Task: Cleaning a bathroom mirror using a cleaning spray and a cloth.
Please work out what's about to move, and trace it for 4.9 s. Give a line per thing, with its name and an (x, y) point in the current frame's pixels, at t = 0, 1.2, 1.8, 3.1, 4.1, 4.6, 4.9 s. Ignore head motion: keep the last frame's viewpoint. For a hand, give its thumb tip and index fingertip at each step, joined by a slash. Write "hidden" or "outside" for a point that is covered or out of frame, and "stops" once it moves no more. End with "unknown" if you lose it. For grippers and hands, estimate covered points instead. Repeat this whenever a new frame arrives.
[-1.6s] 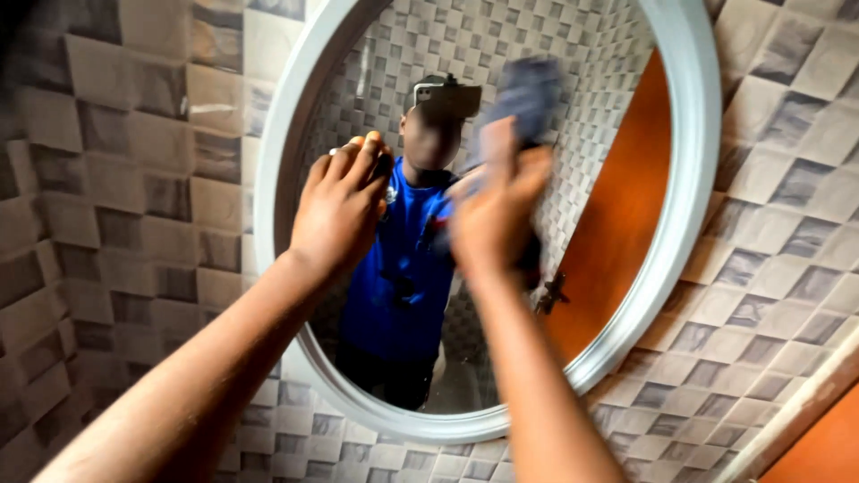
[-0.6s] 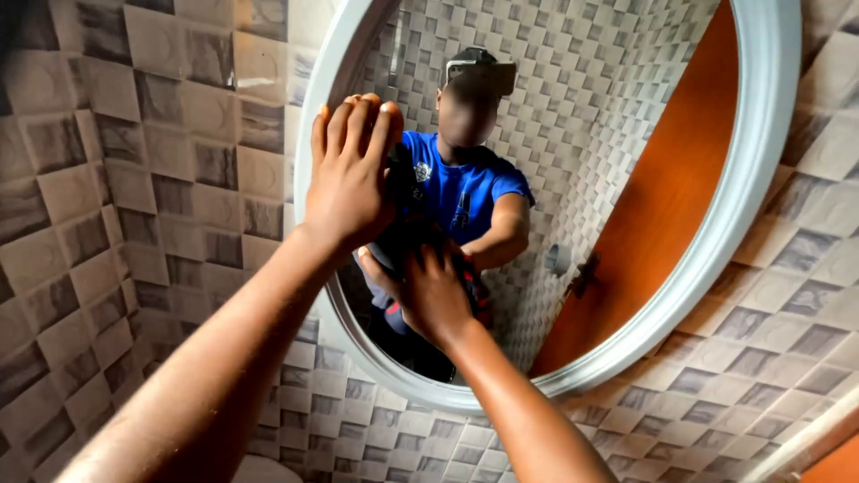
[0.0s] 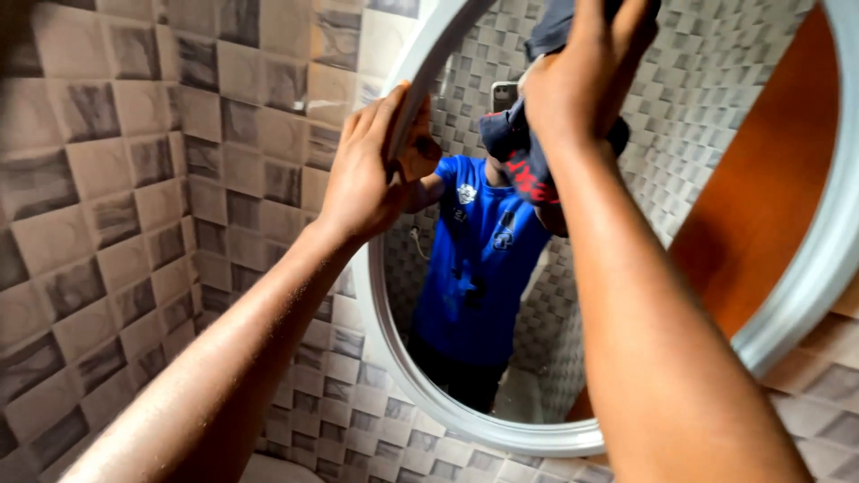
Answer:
dark blue-grey cloth with red pattern: (540, 101) (543, 225) (487, 370) (577, 372) (497, 418) (441, 390) (410, 355)
left hand: (434, 182)/(399, 82) (444, 216)/(445, 152) (457, 323)/(472, 268) (460, 425)/(461, 410) (437, 411)/(442, 402) (388, 345)/(359, 332) (379, 350)/(356, 332)
right hand: (568, 50)/outside (562, 166)/(595, 154) (477, 390)/(477, 374) (591, 381)/(592, 375) (488, 455)/(499, 419) (441, 428)/(443, 395) (408, 376)/(408, 346)

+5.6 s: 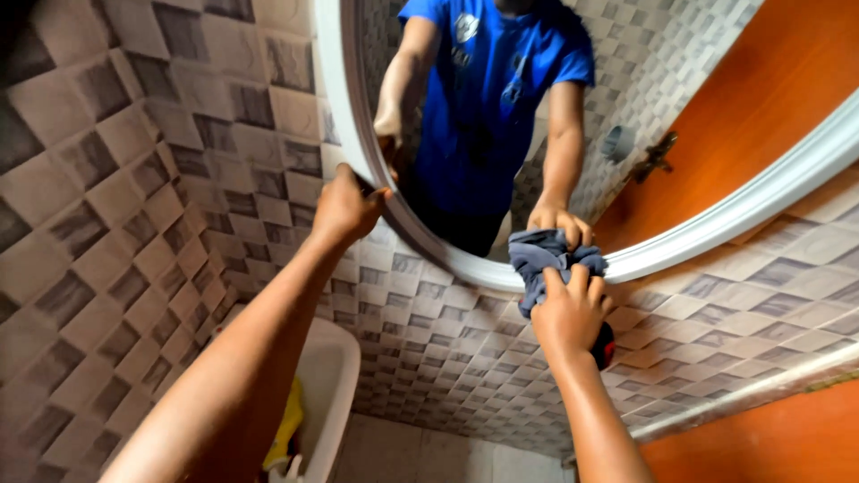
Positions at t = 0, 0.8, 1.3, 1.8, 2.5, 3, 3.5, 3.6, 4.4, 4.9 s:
dark blue-grey cloth with red pattern: (553, 271) (431, 243) (531, 272) (396, 202) (519, 273) (427, 256) (448, 258) (484, 273) (394, 225) (360, 109)
left hand: (386, 190)/(358, 179) (390, 192)/(354, 183) (387, 188)/(374, 179) (386, 179)/(373, 186) (382, 177)/(349, 156) (383, 183)/(347, 162) (380, 179)/(348, 159) (380, 179)/(350, 161) (354, 147)/(346, 170) (344, 139)/(342, 164)
right hand: (547, 291)/(546, 275) (441, 256)/(436, 239) (530, 286)/(538, 268) (405, 211)/(403, 187) (520, 295)/(519, 281) (432, 256)/(433, 237) (449, 274)/(449, 257) (489, 291)/(488, 274) (398, 232)/(400, 211) (368, 121)/(359, 89)

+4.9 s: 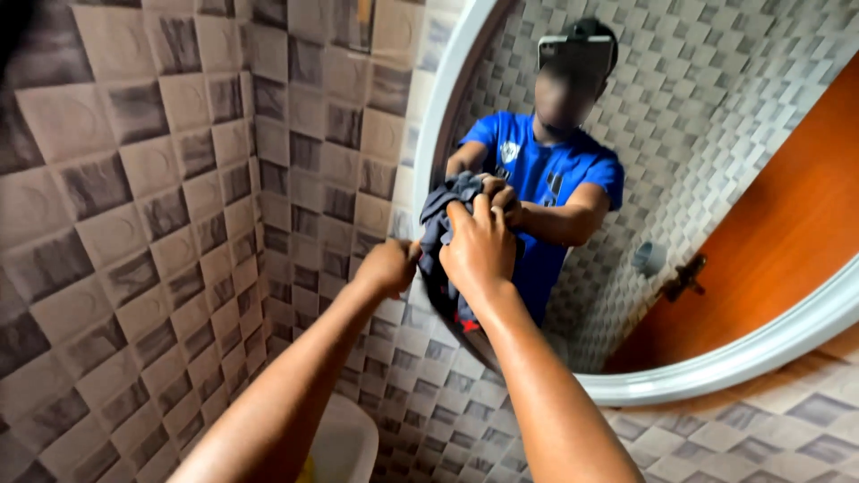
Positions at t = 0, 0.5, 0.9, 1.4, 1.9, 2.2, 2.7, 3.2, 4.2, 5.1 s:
dark blue-grey cloth with red pattern: (450, 228) (493, 122) outside outside (760, 59) (519, 163) outside (503, 113) outside outside
left hand: (424, 246)/(417, 265) (462, 164)/(428, 101) (546, 64)/outside (609, 56)/outside (563, 54)/outside (508, 57)/outside outside outside outside outside
right hand: (454, 238)/(451, 214) (517, 97)/(505, 69) outside (643, 48)/outside (731, 113)/(777, 64) (509, 187)/(514, 158) outside (494, 150)/(480, 121) outside outside

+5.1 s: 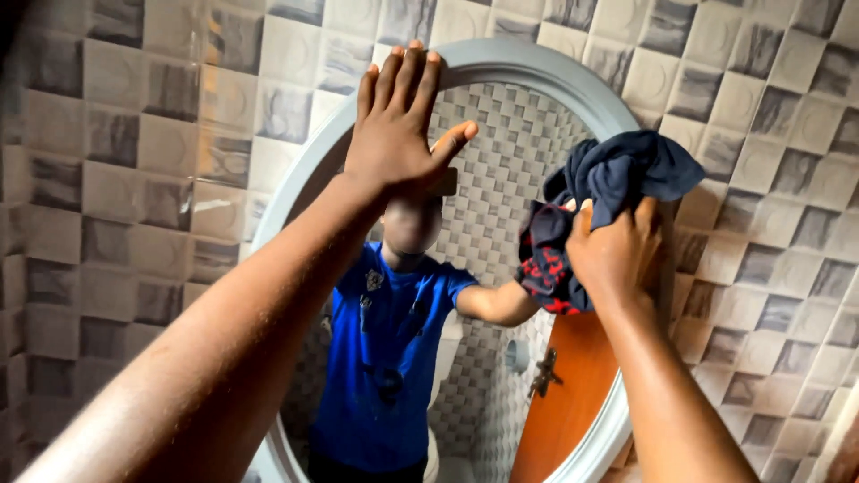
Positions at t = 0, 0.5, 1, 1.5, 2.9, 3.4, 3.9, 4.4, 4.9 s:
dark blue-grey cloth with red pattern: (604, 195) (523, 123) (608, 126) (503, 83) (454, 137) (587, 160) (330, 299) (392, 192) (333, 296)
left hand: (471, 128)/(433, 51) (457, 121)/(428, 50) (444, 105)/(413, 34) (434, 116)/(421, 47) (433, 91)/(414, 52) (437, 99)/(413, 48) (420, 85)/(397, 41) (408, 92)/(393, 65) (419, 109)/(397, 66)
right hand: (583, 205)/(608, 190) (514, 134)/(539, 87) (572, 149)/(622, 107) (509, 94)/(512, 77) (465, 138)/(470, 113) (564, 161)/(603, 141) (311, 329)/(314, 312) (404, 193)/(403, 161) (331, 327)/(334, 315)

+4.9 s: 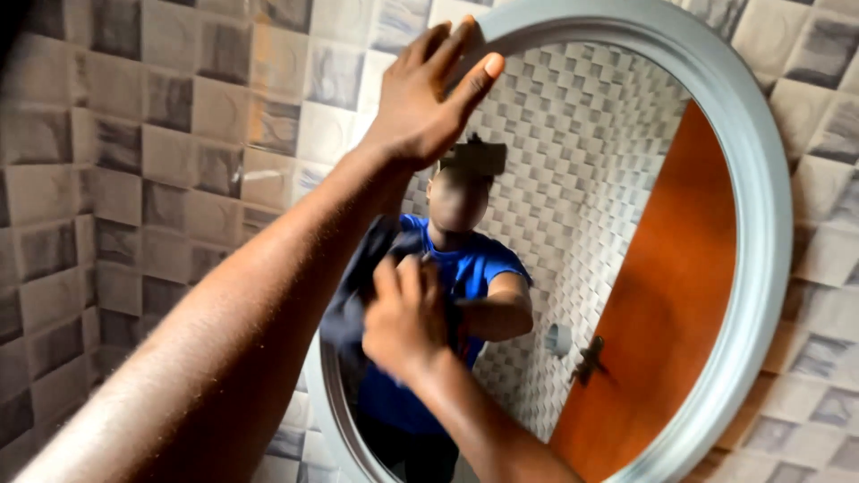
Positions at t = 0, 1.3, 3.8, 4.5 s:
dark blue-grey cloth with red pattern: (378, 282) (650, 118) (455, 179) (686, 184)
left hand: (491, 72)/(465, 23) (571, 50)/outside (565, 17)/(547, 22) (569, 49)/(546, 1)
right hand: (375, 315)/(379, 302) (637, 126)/(699, 78) (458, 149)/(463, 129) (677, 180)/(709, 164)

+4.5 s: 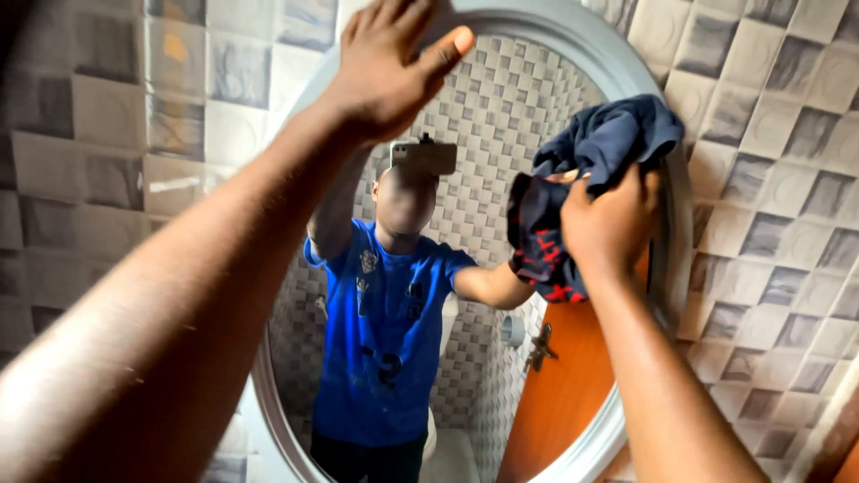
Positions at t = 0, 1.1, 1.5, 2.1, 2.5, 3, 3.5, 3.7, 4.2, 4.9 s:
dark blue-grey cloth with red pattern: (588, 174) (384, 178) (362, 170) (332, 261) (358, 214) (304, 416) (355, 236) (409, 135) (532, 92) (594, 124)
left hand: (461, 47)/outside (403, 69)/(394, 67) (369, 73)/(366, 80) unknown
right hand: (580, 171)/(606, 155) (391, 162)/(383, 140) (351, 137)/(387, 112) (347, 246)/(337, 222) (332, 202)/(362, 175) (310, 424)/(309, 417) (345, 208)/(358, 175) (419, 104)/(410, 84) (553, 111)/(565, 77) (594, 158)/(603, 124)

